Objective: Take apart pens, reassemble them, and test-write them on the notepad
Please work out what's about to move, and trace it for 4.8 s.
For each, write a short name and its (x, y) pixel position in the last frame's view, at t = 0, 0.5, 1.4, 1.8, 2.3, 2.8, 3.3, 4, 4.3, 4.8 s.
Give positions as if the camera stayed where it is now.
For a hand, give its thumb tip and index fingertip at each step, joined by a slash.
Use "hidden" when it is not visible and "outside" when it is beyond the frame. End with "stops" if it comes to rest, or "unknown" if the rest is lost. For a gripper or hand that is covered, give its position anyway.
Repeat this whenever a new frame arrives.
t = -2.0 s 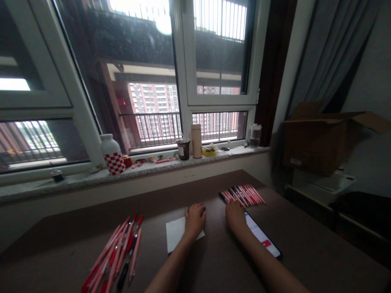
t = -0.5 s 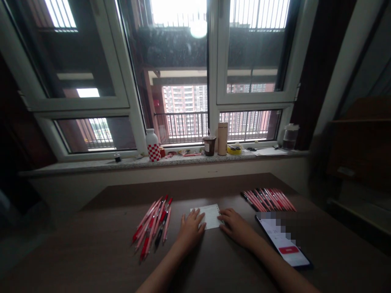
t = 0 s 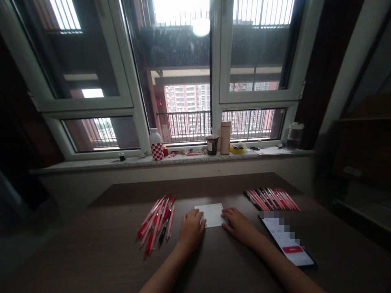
pink pen (main barrel): (170, 222) (170, 222) (173, 219) (206, 217) (213, 222) (214, 218) stops
left hand: (204, 220)/(204, 214) (191, 215)/(189, 210) (189, 213)/(192, 206) (208, 217)/(209, 218) (212, 222)/(215, 224) (209, 220)/(211, 220) (210, 221)/(211, 220) (205, 222)/(207, 222) (204, 220)/(208, 221) (209, 220)/(211, 219)
right hand: (225, 225)/(221, 218) (225, 225)/(221, 219) (225, 225)/(221, 219) (223, 218)/(219, 213) (218, 220)/(218, 224) (222, 215)/(221, 217) (222, 214)/(222, 222) (221, 216)/(221, 223) (221, 216)/(220, 221) (223, 211)/(221, 214)

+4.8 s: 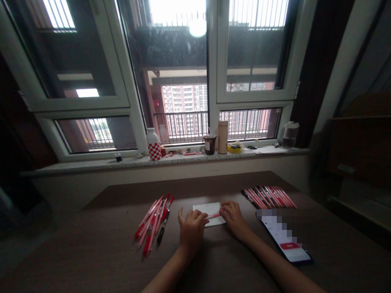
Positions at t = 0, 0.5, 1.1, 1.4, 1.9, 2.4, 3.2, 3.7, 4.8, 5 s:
right hand: (221, 210)/(219, 213) (217, 215)/(219, 222) (219, 216)/(219, 221) (218, 216)/(219, 216) (219, 215)/(220, 219) (219, 215)/(220, 216) (220, 214)/(219, 217) (220, 213)/(219, 217) (219, 217)/(218, 213) (220, 216)/(219, 218)

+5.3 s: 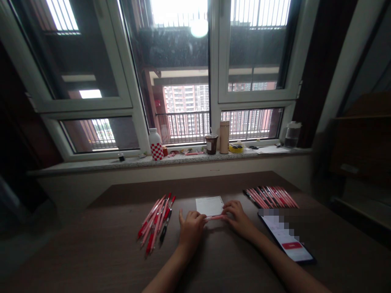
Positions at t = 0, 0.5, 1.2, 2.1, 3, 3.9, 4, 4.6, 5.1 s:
pink pen (main barrel): (209, 218) (209, 218) (204, 217) (201, 213) (202, 214) (204, 217) stops
thin pen refill: hidden hidden (213, 215) (213, 212) (212, 213) (218, 206) stops
left hand: (206, 220)/(207, 219) (206, 220)/(208, 218) (204, 218)/(205, 216) (199, 215)/(202, 214) (201, 215)/(203, 213) (202, 218)/(204, 217) (202, 219)/(204, 217) stops

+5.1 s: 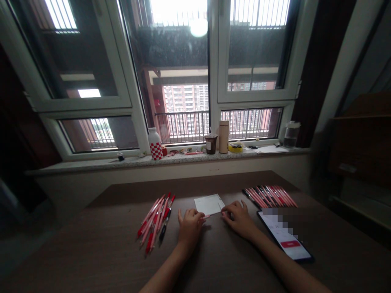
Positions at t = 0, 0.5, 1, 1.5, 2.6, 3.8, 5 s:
left hand: (204, 219)/(206, 218) (209, 223)/(211, 222) (204, 218)/(206, 216) (203, 216)/(205, 213) (202, 214)/(205, 213) (198, 213)/(200, 212) (201, 216)/(204, 214)
right hand: (224, 215)/(222, 213) (216, 223)/(214, 219) (218, 216)/(217, 216) (218, 217)/(217, 217) (217, 220)/(217, 220) (219, 218)/(222, 219) (216, 224)/(217, 223)

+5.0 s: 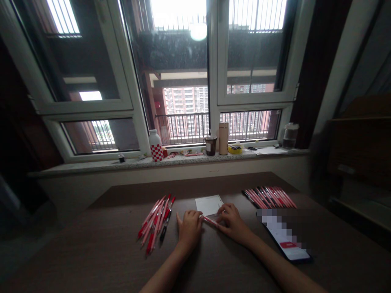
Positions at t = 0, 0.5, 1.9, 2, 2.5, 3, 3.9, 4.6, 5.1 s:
thin pen refill: (218, 206) (218, 206) (218, 206) (218, 206) (218, 206) (219, 207) (219, 208) (211, 206) (208, 215)
left hand: (201, 217)/(204, 215) (201, 217)/(204, 215) (210, 226)/(211, 219) (210, 226)/(211, 219) (208, 225)/(210, 219) (207, 223)/(210, 218) (205, 222)/(208, 216) (202, 219)/(204, 214) (202, 218)/(204, 213)
right hand: (216, 225)/(217, 224) (215, 225)/(219, 226) (219, 220)/(221, 220) (219, 220)/(221, 220) (221, 220)/(220, 218) (217, 223)/(218, 222) (223, 217)/(227, 217) (221, 213)/(225, 215) (221, 217)/(223, 217)

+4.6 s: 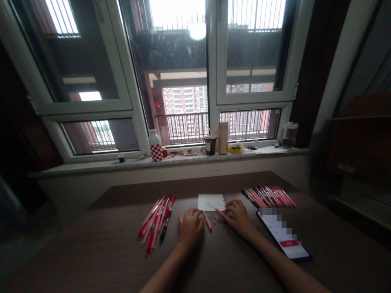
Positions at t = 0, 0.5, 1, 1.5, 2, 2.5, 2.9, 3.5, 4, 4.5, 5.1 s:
thin pen refill: (211, 206) (208, 214) (207, 217) (207, 217) (208, 215) (208, 213) (208, 212) (207, 211) (207, 210) (207, 211) (211, 212)
left hand: (202, 218)/(204, 213) (202, 218)/(204, 212) (203, 218)/(206, 218) (201, 219)/(204, 219) (197, 217)/(201, 217) stops
right hand: (221, 212)/(225, 215) (221, 216)/(223, 216) (220, 216)/(222, 216) (223, 213)/(222, 214) (226, 210)/(224, 211) (228, 209)/(226, 209) (229, 209)/(229, 210) (228, 209)/(228, 210) (225, 212)/(231, 217) (228, 214)/(232, 220) (226, 211)/(223, 208)

